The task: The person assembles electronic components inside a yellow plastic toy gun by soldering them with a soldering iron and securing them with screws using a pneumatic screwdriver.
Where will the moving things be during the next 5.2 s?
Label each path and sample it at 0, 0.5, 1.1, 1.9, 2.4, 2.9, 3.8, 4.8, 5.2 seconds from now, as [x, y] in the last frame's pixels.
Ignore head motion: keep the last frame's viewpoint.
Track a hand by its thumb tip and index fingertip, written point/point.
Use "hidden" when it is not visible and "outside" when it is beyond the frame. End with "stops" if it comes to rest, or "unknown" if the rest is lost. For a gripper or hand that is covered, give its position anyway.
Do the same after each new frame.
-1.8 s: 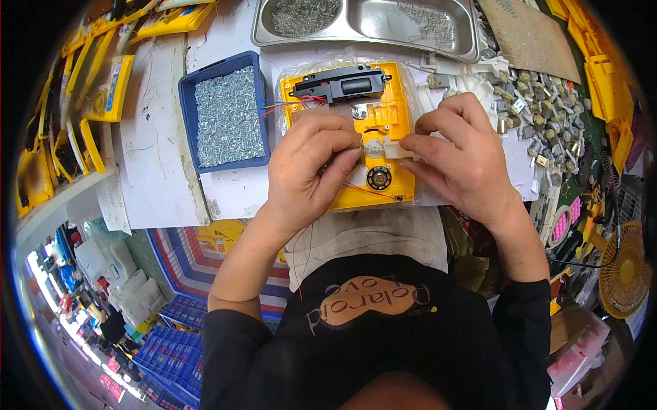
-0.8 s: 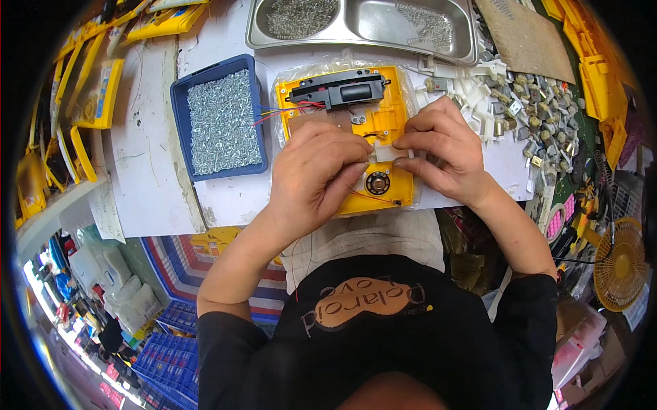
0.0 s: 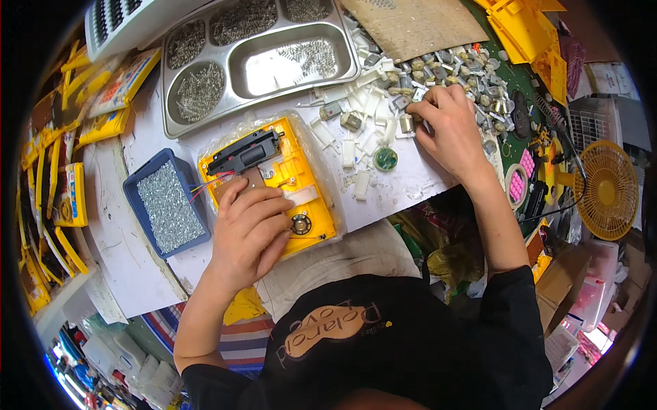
small metal DC motor: [418, 116] [406, 144] [424, 151] [424, 145] [395, 153] [396, 165] [331, 228] [301, 161] hidden
thin blue and yellow wires: [200, 188] [200, 188] [200, 188] [200, 188] [200, 188] [200, 188] [200, 188] [244, 190] [244, 200]
left hand: [284, 231]/[286, 221] [388, 165]/[383, 151] [395, 119]/[392, 113] outside [291, 239]/[291, 228] [327, 238]/[317, 221] [316, 238]/[307, 233] [252, 214]/[244, 211] [254, 220]/[246, 213]
right hand: [421, 124]/[415, 112] [410, 146]/[395, 125] [420, 169]/[403, 132] [420, 160]/[414, 127] [398, 168]/[387, 142] [392, 192]/[378, 156] [341, 239]/[330, 226] [313, 167]/[307, 151] [260, 185]/[247, 176]

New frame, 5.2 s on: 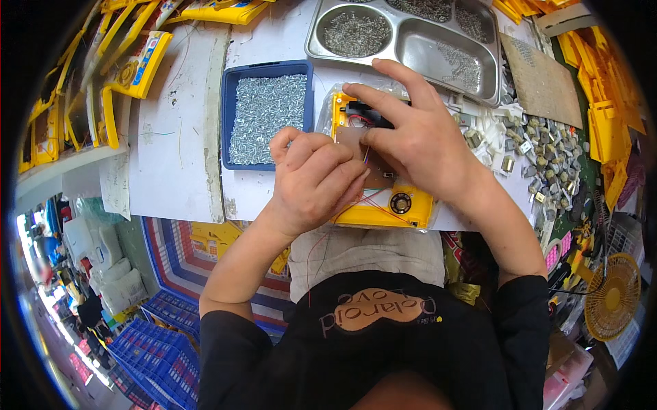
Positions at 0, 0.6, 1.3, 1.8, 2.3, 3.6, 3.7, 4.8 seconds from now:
thin blue and yellow wires: [366, 152] [403, 146] [420, 152] [388, 156] hidden [403, 156] stops
left hand: [353, 176]/[360, 164] [373, 157]/[377, 139] [398, 161]/[406, 150] [372, 163]/[375, 152] [399, 160]/[406, 152] [398, 162]/[400, 155] stops
right hand: [385, 147]/[378, 133] [405, 146]/[410, 139] [415, 152]/[415, 138] [400, 152]/[396, 138] [445, 125]/[440, 97] [482, 230]/[491, 212] [477, 228]/[486, 211] [472, 228]/[484, 209]

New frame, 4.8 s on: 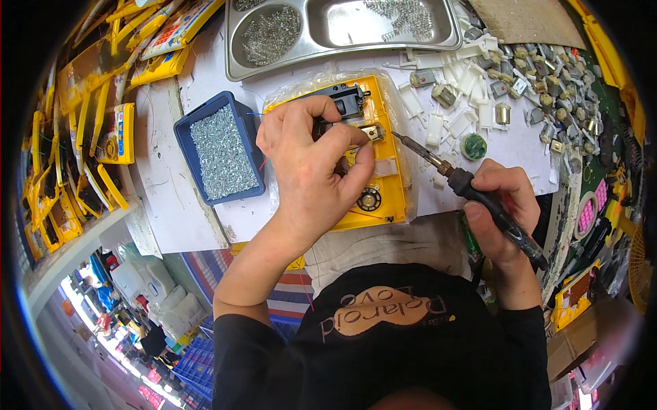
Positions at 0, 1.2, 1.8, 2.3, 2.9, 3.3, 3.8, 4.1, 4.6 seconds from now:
black-handled soldering iron: [469, 191] [458, 180] [441, 190] [461, 186] [478, 172] [472, 165] [349, 85] [352, 86] [382, 102]
thin red and black wires: hidden hidden hidden hidden [296, 138] [298, 127] [326, 122] [328, 122] [341, 121]
left hand: [359, 152]/[355, 147] [353, 142]/[356, 132] [354, 144]/[359, 134] [356, 140]/[360, 134] [292, 154]/[285, 143] [305, 145]/[299, 139] [329, 136]/[322, 128] [329, 136]/[324, 126] [324, 139]/[325, 135]
right hand: [462, 208]/[474, 181] [447, 197]/[463, 172] [434, 201]/[438, 193] [449, 195]/[461, 186] [462, 189]/[476, 173] [460, 185]/[471, 161] [333, 128]/[324, 63] [334, 123]/[326, 62] [361, 134]/[359, 82]

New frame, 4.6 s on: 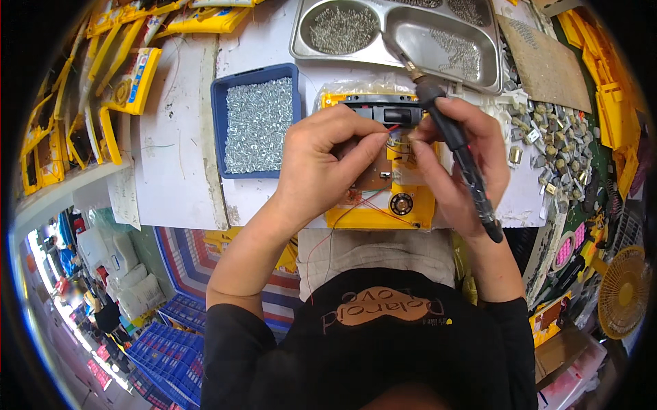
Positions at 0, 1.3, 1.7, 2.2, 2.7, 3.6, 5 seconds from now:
black-handled soldering iron: [446, 123] [456, 186] [464, 189] [467, 187] [464, 180] [464, 171] [506, 172]
thin red and black wires: [393, 128] [376, 130] [377, 129] [378, 132] [378, 132] [375, 133] [363, 130]
left hand: [374, 141]/[375, 137] [367, 137]/[364, 134] [367, 137]/[366, 135] [368, 139]/[365, 135] [373, 137]/[366, 132] [372, 134]/[364, 132] [403, 183]/[404, 174]
right hand: [415, 145]/[436, 101] [444, 196]/[454, 182] [450, 199]/[461, 188] [453, 201]/[468, 183] [450, 189]/[459, 171] [450, 190]/[461, 167] [478, 201]/[501, 169]

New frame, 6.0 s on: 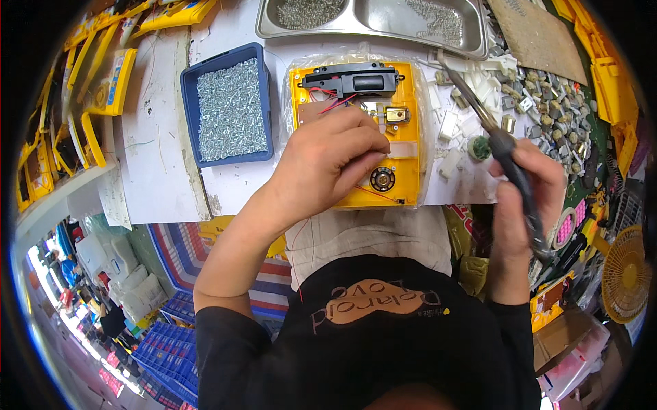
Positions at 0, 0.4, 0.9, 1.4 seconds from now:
black-handled soldering iron: [505, 154] [472, 208] [465, 206] [481, 210]
left hand: [375, 155]/[377, 148] [370, 168]/[376, 161] stops
right hand: [484, 186]/[508, 156] [461, 214]/[468, 199] [454, 212]/[460, 198] [468, 215]/[478, 197]

